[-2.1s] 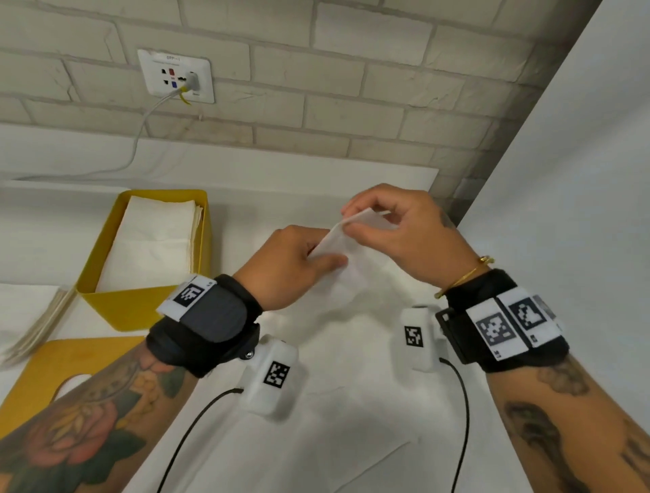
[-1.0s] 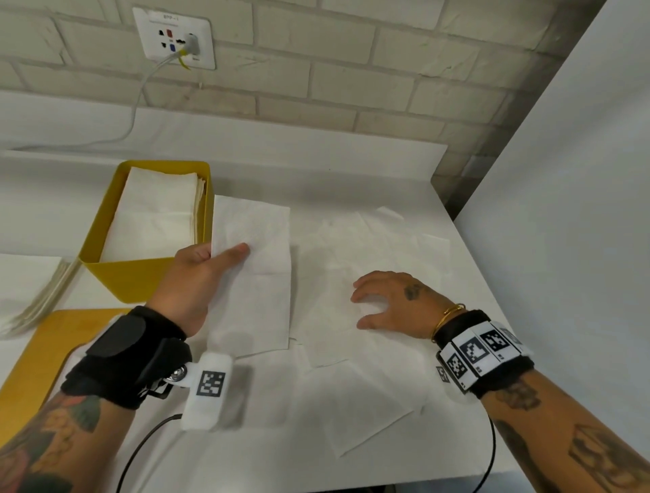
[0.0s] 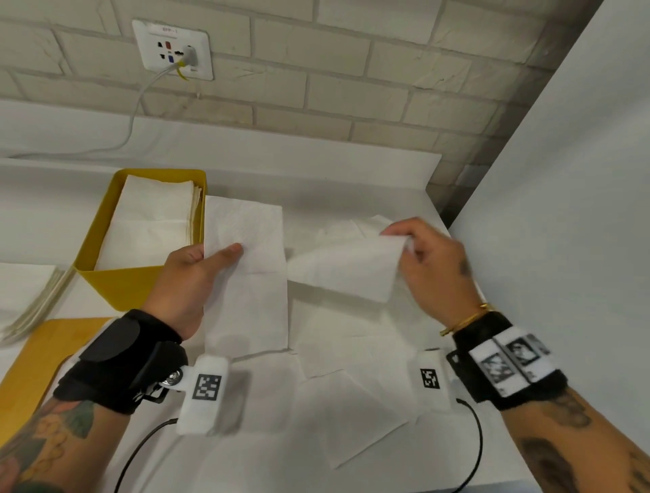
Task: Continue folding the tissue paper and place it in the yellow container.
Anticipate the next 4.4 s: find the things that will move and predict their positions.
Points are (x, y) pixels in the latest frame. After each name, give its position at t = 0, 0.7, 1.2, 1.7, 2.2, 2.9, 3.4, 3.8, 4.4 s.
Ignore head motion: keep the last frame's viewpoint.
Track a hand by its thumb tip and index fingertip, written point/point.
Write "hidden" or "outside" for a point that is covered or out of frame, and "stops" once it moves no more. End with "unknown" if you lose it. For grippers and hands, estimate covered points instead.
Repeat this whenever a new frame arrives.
stack of folded white tissues: (247, 276) (252, 292) (255, 295) (256, 293) (273, 285) (274, 268) (289, 304) (310, 296) (308, 291)
white tissue sheet: (347, 272) (379, 307) (381, 303) (398, 321) (401, 324) (409, 266) (330, 269) (319, 290) (313, 290)
left hand: (238, 246)/(244, 251) (246, 261)/(254, 263) (248, 264)/(256, 264) (251, 263)/(259, 265) (268, 256)/(276, 257) (265, 238)/(275, 237) (290, 245)/(312, 248) (280, 247)/(308, 252) (271, 234)/(302, 239)
right hand: (398, 247)/(381, 238) (442, 305)/(442, 290) (429, 258)/(430, 253) (460, 349)/(452, 343) (403, 301)/(405, 289) (430, 245)/(428, 237) (355, 261)/(353, 233) (345, 262)/(343, 254) (340, 261)/(335, 263)

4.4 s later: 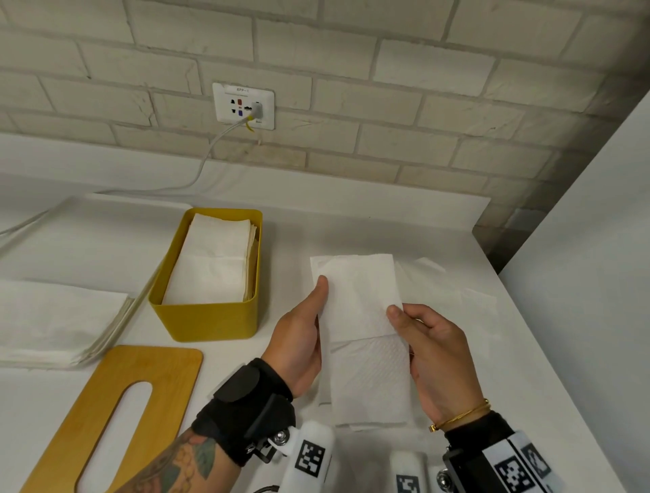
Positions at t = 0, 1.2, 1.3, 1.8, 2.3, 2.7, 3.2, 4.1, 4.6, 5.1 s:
stack of folded white tissues: (360, 340) (363, 347) (363, 347) (352, 325) (341, 315) (360, 309) (331, 343) (304, 351) (307, 351) (304, 345)
white tissue sheet: (366, 340) (363, 347) (363, 347) (352, 325) (341, 315) (360, 309) (331, 343) hidden hidden hidden
white tissue sheet: hidden hidden hidden hidden hidden hidden hidden (402, 330) (403, 328) (398, 349)
left hand: (327, 280)/(355, 286) (345, 302)/(365, 311) (345, 301)/(366, 311) (382, 268)/(378, 248) (370, 250)/(367, 252) (388, 244)/(384, 227) (324, 303)/(341, 309) (292, 315)/(306, 309) (296, 317)/(305, 309) (294, 311)/(304, 306)
right hand: (393, 311)/(387, 312) (389, 278)/(384, 290) (403, 264)/(388, 283) (376, 294)/(376, 294) (374, 375)/(377, 375) (371, 301)/(366, 292) (342, 351)/(337, 337) (436, 303)/(437, 306) (459, 291)/(459, 289) (421, 331)/(426, 309)

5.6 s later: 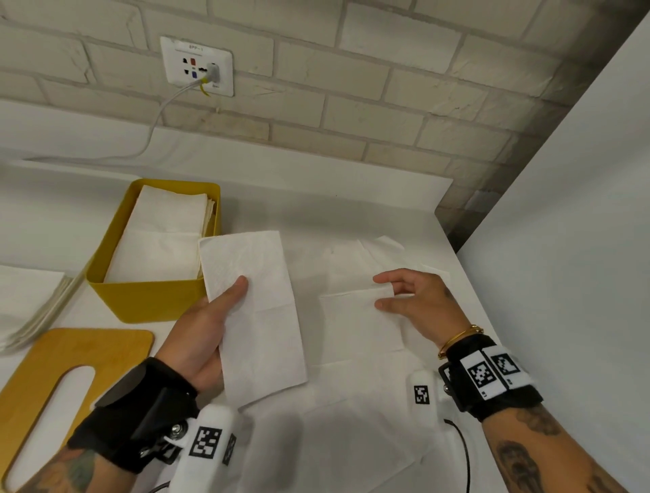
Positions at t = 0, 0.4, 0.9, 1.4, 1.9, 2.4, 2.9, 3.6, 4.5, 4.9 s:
stack of folded white tissues: (255, 317) (266, 250) (332, 268) (305, 283) (305, 331) (336, 336) (283, 307) (267, 322) (273, 320) (277, 321)
white tissue sheet: (353, 325) (379, 291) (358, 344) (343, 325) (346, 342) (336, 336) (283, 307) hidden hidden hidden
white tissue sheet: hidden hidden hidden hidden hidden hidden hidden (367, 311) (381, 320) (397, 316)
left hand: (245, 280)/(260, 278) (260, 215)/(277, 220) (343, 290)/(355, 307) (319, 298)/(333, 297) (310, 280)/(335, 284) (304, 279)/(336, 288) (256, 253)/(282, 259) (238, 274)/(257, 274) (245, 271)/(263, 274) (251, 271)/(268, 275)
right hand: (376, 304)/(375, 279) (430, 272)/(434, 262) (373, 265)/(370, 259) (380, 291)/(379, 272) (358, 294)/(368, 266) (344, 289)/(367, 262) (325, 387)/(332, 338) (390, 292)/(397, 290) (425, 282)/(429, 286) (460, 279)/(461, 281)

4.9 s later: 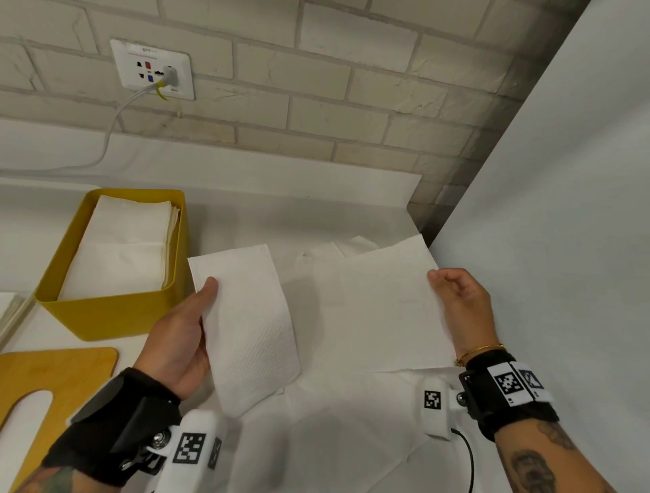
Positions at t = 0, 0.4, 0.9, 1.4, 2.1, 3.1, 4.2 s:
stack of folded white tissues: (247, 327) (244, 328) (262, 325) (272, 241) (267, 273) (266, 305) (280, 316)
white tissue sheet: (371, 313) (371, 333) (400, 272) (305, 328) (303, 322) (324, 303) (280, 316)
left hand: (217, 278)/(235, 281) (211, 279)/(228, 280) (235, 274)/(258, 281) (274, 249)/(300, 271) (282, 294)/(296, 288) (251, 265)/(272, 261) (245, 259)/(278, 266)
right hand: (429, 272)/(429, 274) (413, 306)/(427, 263) (450, 224)/(441, 187) (327, 231)/(320, 212) (352, 253)/(324, 266) (339, 279)/(322, 251) (284, 305)/(288, 291)

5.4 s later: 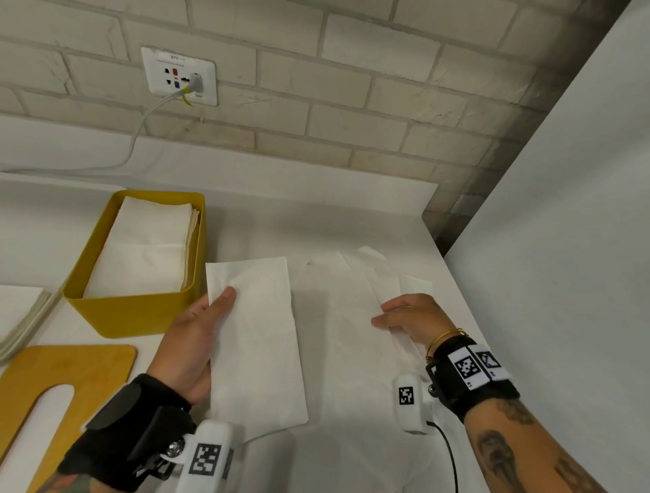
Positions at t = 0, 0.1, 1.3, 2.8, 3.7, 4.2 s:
stack of folded white tissues: (256, 348) (254, 348) (281, 298) (286, 325) (304, 329) (257, 294)
white tissue sheet: (357, 330) (356, 327) (411, 301) (336, 317) (306, 328) (257, 294)
left hand: (233, 290)/(250, 287) (231, 290)/(246, 287) (266, 245)/(286, 253) (282, 280)/(301, 282) (278, 271)/(305, 273) (221, 232)/(253, 234)
right hand: (370, 322)/(379, 310) (372, 326)/(378, 318) (453, 281)/(439, 259) (371, 291)/(362, 271) (309, 293)/(317, 279) (293, 284)/(293, 258)

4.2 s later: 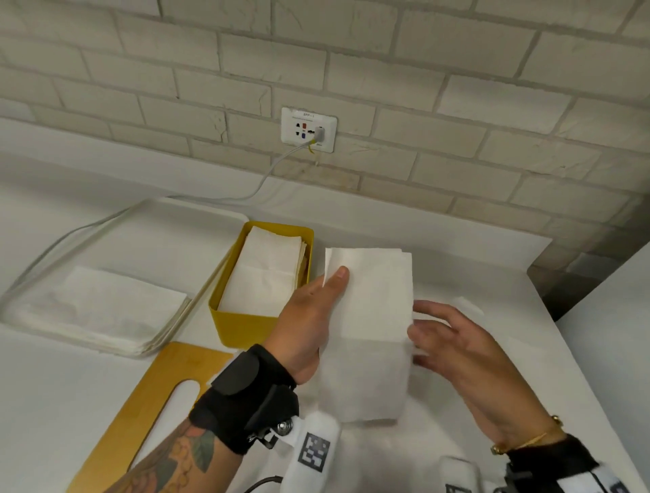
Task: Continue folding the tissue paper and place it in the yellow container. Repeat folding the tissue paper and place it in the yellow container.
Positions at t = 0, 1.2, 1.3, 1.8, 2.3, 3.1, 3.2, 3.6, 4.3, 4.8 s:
stack of folded white tissues: (367, 335) (265, 275) (264, 274) (262, 278) (261, 275) (272, 277) stops
white tissue sheet: hidden hidden hidden hidden hidden (421, 400) (421, 400) (421, 400) (451, 397) (497, 385)
left hand: (342, 272)/(367, 277) (248, 287)/(233, 313) (251, 286)/(239, 312) (281, 321)/(280, 321) (275, 320)/(267, 339) (415, 481)/(395, 453) outside/(392, 445) (415, 437)/(393, 415) (378, 393)/(374, 356) (530, 406)/(501, 330)
right hand: (411, 335)/(404, 305) (286, 234)/(294, 233) (281, 228)/(294, 226) (250, 267)/(250, 252) (257, 245)/(261, 229) (478, 464)/(463, 422) (480, 488)/(459, 437) (528, 411)/(522, 406) (508, 388)/(507, 390) (551, 360)/(528, 329)

